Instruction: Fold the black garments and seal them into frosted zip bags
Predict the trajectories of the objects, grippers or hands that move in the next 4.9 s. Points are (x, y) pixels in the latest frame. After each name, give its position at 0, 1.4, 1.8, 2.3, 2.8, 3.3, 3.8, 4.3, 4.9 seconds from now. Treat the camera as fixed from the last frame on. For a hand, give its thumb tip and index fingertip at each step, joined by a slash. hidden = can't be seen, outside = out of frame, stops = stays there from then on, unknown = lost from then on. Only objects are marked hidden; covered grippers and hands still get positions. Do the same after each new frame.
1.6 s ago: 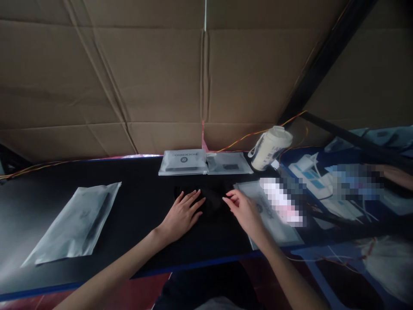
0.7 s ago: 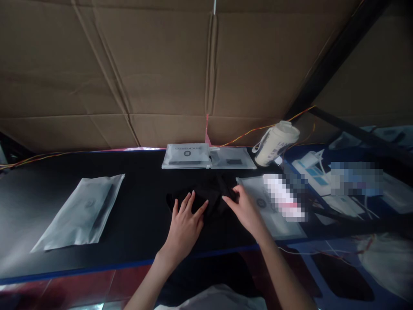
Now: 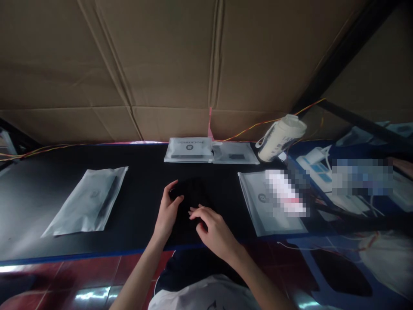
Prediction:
black garment: (191, 202) (201, 194) (213, 195) (207, 203) (202, 207) (182, 189) (217, 213) (216, 224) (217, 214)
frosted zip bag: (268, 203) (268, 203) (268, 203) (268, 203) (266, 201) (231, 189) (221, 186) (221, 186) (219, 190)
left hand: (182, 194)/(178, 181) (189, 196)/(185, 181) (201, 190)/(211, 191) (190, 210)/(209, 197) (187, 219)/(207, 197) (184, 198)/(183, 184) (210, 222)/(228, 215) (208, 221)/(228, 223) (197, 217)/(223, 205)
right hand: (202, 224)/(188, 221) (211, 210)/(218, 190) (221, 203)/(218, 183) (233, 199)/(217, 190) (244, 198)/(241, 195) (234, 203)/(216, 197) (221, 198)/(212, 200) (220, 198)/(209, 193) (246, 216)/(231, 203)

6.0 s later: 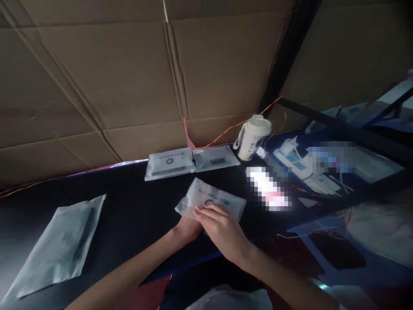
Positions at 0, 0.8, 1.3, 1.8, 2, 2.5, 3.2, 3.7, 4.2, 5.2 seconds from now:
frosted zip bag: (211, 202) (209, 218) (215, 224) (217, 222) (219, 214) (223, 217) (225, 217) (219, 229) (183, 234) hidden
left hand: (207, 213)/(212, 215) (183, 203)/(185, 204) (192, 198)/(193, 200) (192, 190)/(191, 194) (199, 201)/(197, 206) (211, 249)/(211, 262) (212, 247)/(210, 259) (206, 236)/(204, 233) (172, 233)/(173, 228) unknown
right hand: (202, 219)/(189, 213) (185, 227)/(185, 214) (190, 189)/(189, 190) (191, 186)/(191, 189) (197, 179)/(197, 183) (200, 183)/(200, 182) (201, 211)/(205, 192) (201, 217)/(198, 199) (230, 209)/(218, 202) (223, 213)/(221, 212)

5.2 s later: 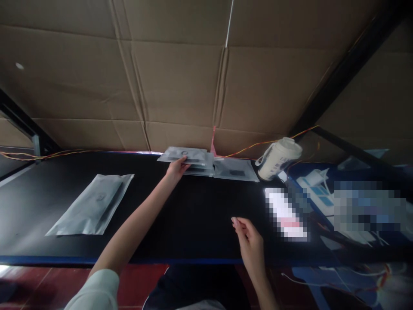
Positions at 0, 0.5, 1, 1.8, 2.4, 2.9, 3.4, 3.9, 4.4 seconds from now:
frosted zip bag: (94, 205) (94, 205) (94, 205) (114, 204) (126, 204) (185, 216) (212, 220) (206, 222) (223, 218)
right hand: (235, 221)/(232, 220) (233, 222)/(231, 222) (234, 222)/(231, 222) (191, 175)/(194, 159) (193, 179)/(192, 165) (221, 225)/(212, 223) (250, 249)/(244, 247) (250, 257)/(242, 261) (267, 248)/(261, 245)

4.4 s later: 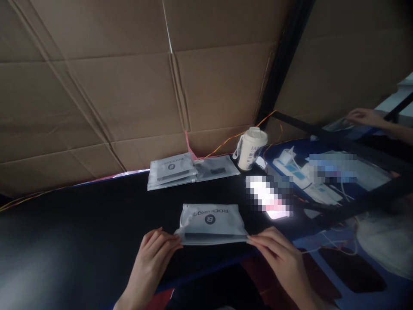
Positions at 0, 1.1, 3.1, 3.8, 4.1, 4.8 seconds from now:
frosted zip bag: (211, 224) (208, 221) (232, 223) (240, 224) (240, 221) (238, 219)
black garment: hidden (208, 234) hidden (190, 221) (190, 215) (180, 231)
left hand: (178, 247)/(183, 245) (188, 231)/(193, 229) unknown
right hand: (254, 243)/(248, 242) (225, 228)/(217, 224) (214, 221)/(220, 199) (214, 209)/(223, 189) (214, 207)/(223, 188) (213, 203)/(210, 201)

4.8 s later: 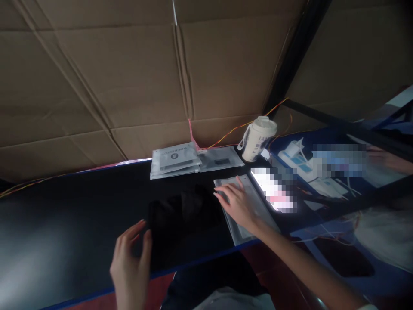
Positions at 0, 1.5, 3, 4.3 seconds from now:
black garment: (184, 220) (186, 220) (175, 221) (179, 233)
left hand: (149, 233)/(144, 226) (167, 204)/(153, 216) (140, 213)/(138, 206) (171, 230)/(169, 213)
right hand: (218, 193)/(214, 191) (223, 231)/(221, 227) (210, 199)/(208, 192) (209, 229)/(210, 214)

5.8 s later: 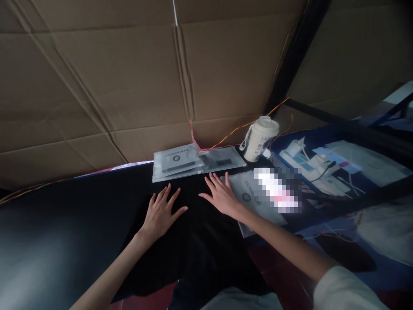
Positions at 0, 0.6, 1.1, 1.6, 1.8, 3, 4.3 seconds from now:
black garment: (187, 232) (184, 233) (184, 233) (184, 233) (184, 233) (178, 230) hidden
left hand: (185, 208)/(180, 190) (197, 224)/(192, 200) (195, 222)/(191, 199) (194, 223)/(191, 203) (195, 240)/(192, 217) (144, 203)/(135, 199) unknown
right hand: (200, 195)/(205, 178) (196, 221)/(205, 195) (198, 217)/(204, 192) (199, 218)/(203, 194) (203, 229)/(201, 206) (208, 247)/(204, 219) (207, 247)/(204, 219)

